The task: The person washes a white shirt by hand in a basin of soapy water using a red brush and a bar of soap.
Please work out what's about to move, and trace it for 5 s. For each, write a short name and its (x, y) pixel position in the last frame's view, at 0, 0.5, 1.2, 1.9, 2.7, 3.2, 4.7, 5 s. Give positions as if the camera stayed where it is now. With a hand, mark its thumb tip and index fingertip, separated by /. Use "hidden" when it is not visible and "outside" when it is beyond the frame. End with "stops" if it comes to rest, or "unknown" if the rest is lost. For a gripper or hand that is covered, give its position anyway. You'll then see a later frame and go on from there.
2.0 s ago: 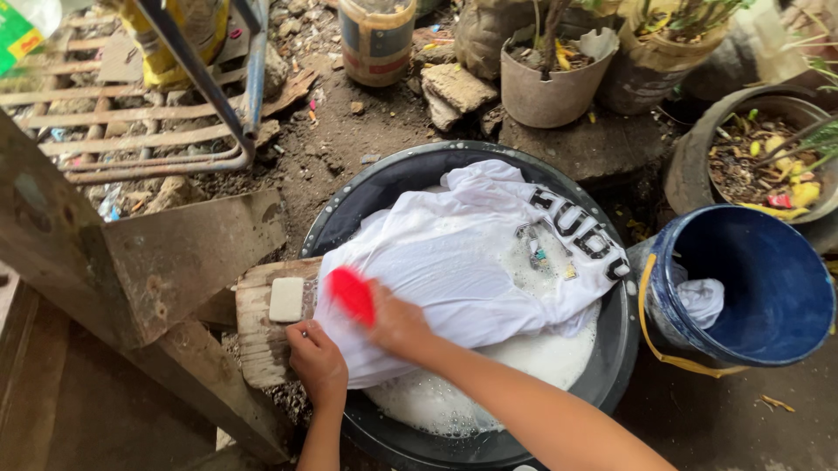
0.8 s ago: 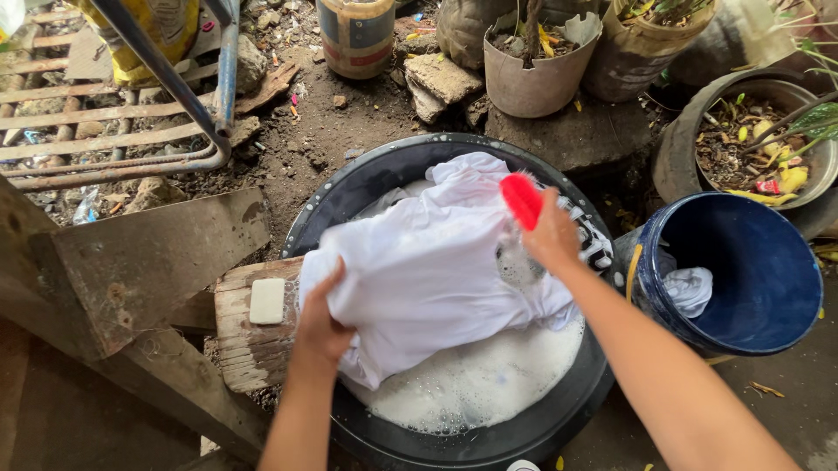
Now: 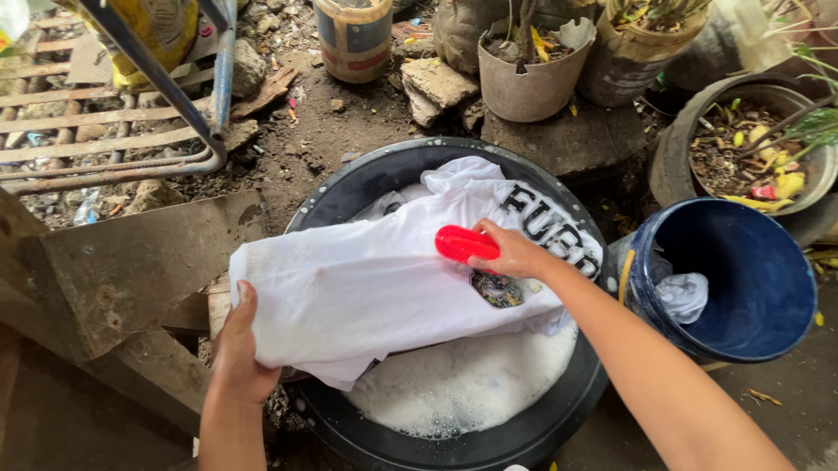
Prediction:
white printed T-shirt: (412, 272) (405, 273) (437, 268) (439, 266) (445, 262) (441, 262) (451, 262) (447, 256)
red scrub brush: (467, 245) (480, 250) (545, 275) (423, 376) (371, 313) (374, 310) (351, 285) (338, 286)
left hand: (247, 286)/(273, 287) (237, 280)/(268, 272) (378, 334)/(376, 324) (345, 315)/(347, 318) (336, 317)/(338, 322) (333, 322)/(334, 320) (341, 333)/(348, 331) (341, 327)/(345, 326)
right hand: (471, 265)/(474, 237) (485, 268)/(478, 238) (551, 287)/(556, 262) (433, 389)/(417, 356) (386, 319)/(401, 285) (382, 332)/(397, 300) (366, 294)/(360, 268) (349, 309)/(354, 272)

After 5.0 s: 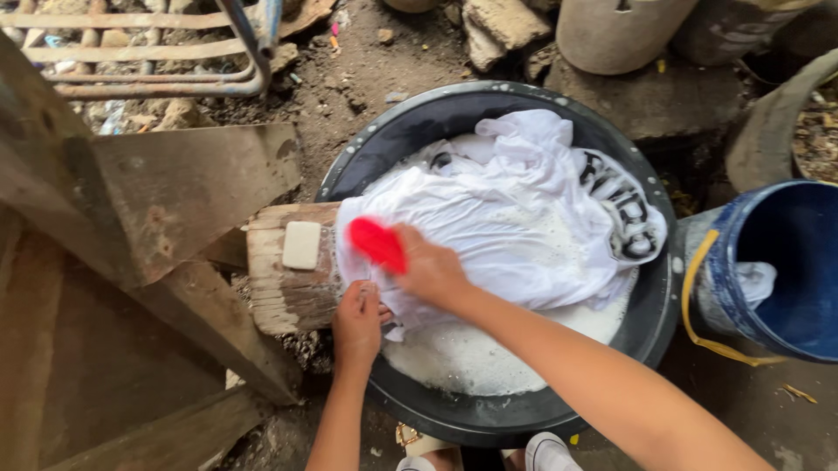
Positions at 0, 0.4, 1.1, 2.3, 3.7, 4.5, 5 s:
white printed T-shirt: (498, 225) (480, 231) (473, 238) (484, 240) (479, 247) (481, 242) (474, 234)
red scrub brush: (377, 245) (583, 197) (532, 182) (461, 208) (638, 196) (496, 360) (413, 262)
left hand: (376, 288)/(379, 287) (357, 262)/(391, 256) (337, 258)/(334, 268) (339, 265)/(330, 266) (327, 238)/(352, 252) (379, 256)/(375, 265) (357, 261)/(356, 271)
right hand: (388, 270)/(395, 232) (563, 212)/(596, 201) (501, 195)/(524, 183) (452, 224)/(482, 203) (622, 220)/(655, 207) (510, 368)/(519, 361) (421, 288)/(430, 238)

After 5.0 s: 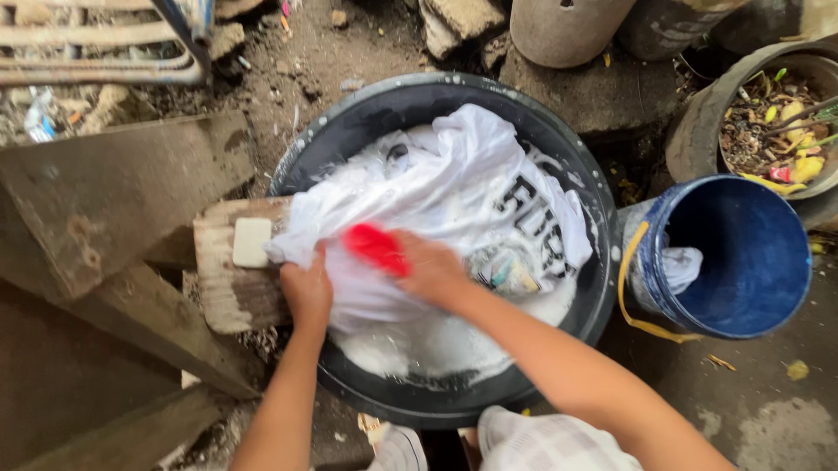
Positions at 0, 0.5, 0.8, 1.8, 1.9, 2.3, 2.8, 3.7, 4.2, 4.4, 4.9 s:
red scrub brush: (376, 250) (375, 247) (479, 181) (527, 191) (536, 205) (415, 213) (430, 187) (520, 172) (534, 168) (522, 173) (530, 153)
left hand: (322, 250)/(322, 260) (328, 249)/(330, 261) (328, 248)/(330, 264) (360, 252)/(372, 257) (332, 248)/(340, 240) (366, 252)/(347, 269) (333, 246)/(325, 264) (334, 244)/(330, 271) (356, 246)/(333, 260) (418, 285)/(390, 289) (361, 255)/(343, 253)
right hand: (385, 275)/(393, 226) (395, 251)/(411, 215) (479, 193)/(494, 189) (514, 214)/(544, 199) (520, 227)/(553, 216) (416, 232)/(426, 212) (430, 207)/(442, 181) (501, 190)/(551, 170) (523, 188)/(555, 175) (517, 198)/(540, 183) (518, 169)/(538, 162)

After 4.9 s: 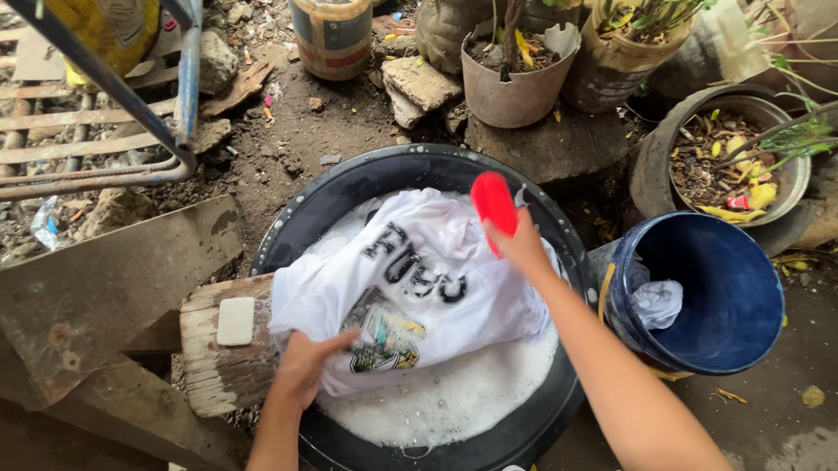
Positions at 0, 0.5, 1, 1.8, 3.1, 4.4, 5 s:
red scrub brush: (495, 207) (497, 235) (497, 230) (391, 302) (487, 283) (460, 229) (487, 357)
left hand: (342, 318)/(327, 316) (334, 312)/(325, 325) (335, 313)/(338, 327) (328, 316)/(328, 326) (330, 318)/(321, 324) (324, 311)/(336, 304) (374, 319)/(361, 319)
right hand: (485, 222)/(504, 213) (486, 257)/(509, 252) (485, 245)/(513, 237) (395, 319)/(415, 290) (480, 307)/(495, 291) (456, 247)/(472, 239) (508, 374)/(486, 348)

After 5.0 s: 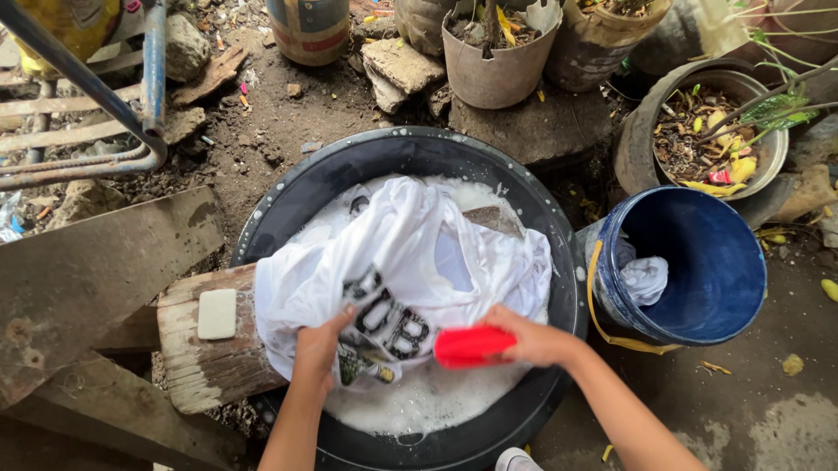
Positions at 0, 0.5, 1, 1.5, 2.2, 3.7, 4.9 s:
red scrub brush: (474, 345) (465, 344) (456, 343) (364, 289) (423, 220) (435, 187) (336, 326)
left hand: (358, 311)/(346, 313) (367, 307)/(341, 312) (346, 308)/(323, 317) (341, 302)/(331, 317) (334, 303)/(324, 306) (341, 305)/(332, 318) (280, 332)/(285, 340)
right hand: (495, 361)/(473, 337) (478, 373)/(474, 356) (495, 363)/(472, 344) (376, 297)/(379, 261) (423, 235)/(442, 204) (429, 204)/(449, 183) (365, 338)/(356, 308)

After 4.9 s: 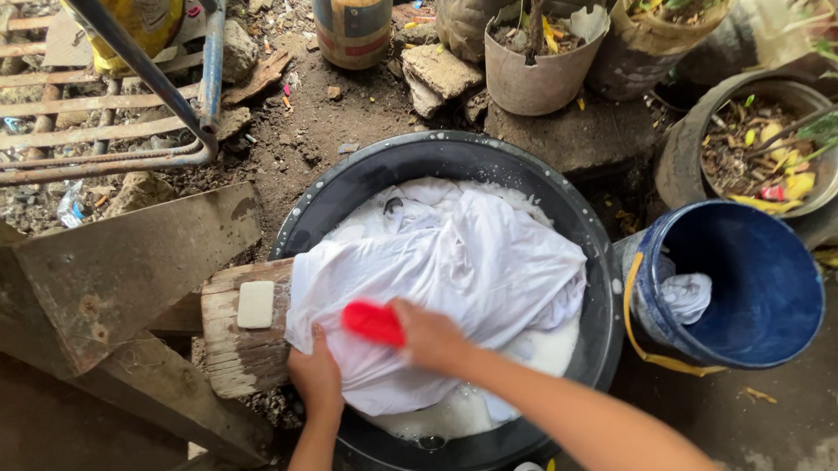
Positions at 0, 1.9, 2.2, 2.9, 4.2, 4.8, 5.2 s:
white printed T-shirt: (432, 294) (552, 63) (447, 43) (429, 185) (442, 263) stops
red scrub brush: (373, 323) hidden outside outside (506, 280) (457, 377) (452, 366)

